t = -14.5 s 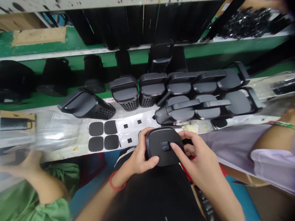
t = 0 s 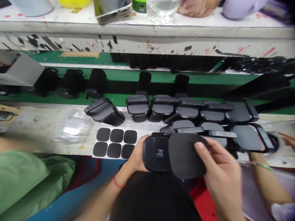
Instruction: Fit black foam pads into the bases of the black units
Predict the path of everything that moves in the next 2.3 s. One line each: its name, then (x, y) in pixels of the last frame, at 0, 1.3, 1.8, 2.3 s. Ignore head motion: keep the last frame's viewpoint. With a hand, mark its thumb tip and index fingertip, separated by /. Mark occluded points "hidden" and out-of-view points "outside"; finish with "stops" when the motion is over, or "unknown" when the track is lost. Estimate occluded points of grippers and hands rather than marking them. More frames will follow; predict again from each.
black speaker unit: hidden hidden (135, 158) (167, 153)
black foam pad: (187, 156) (144, 138) (181, 160) (170, 156)
right hand: (196, 143)/(195, 138) (143, 132)/(145, 131) (182, 150)/(183, 147) (175, 142)/(179, 146)

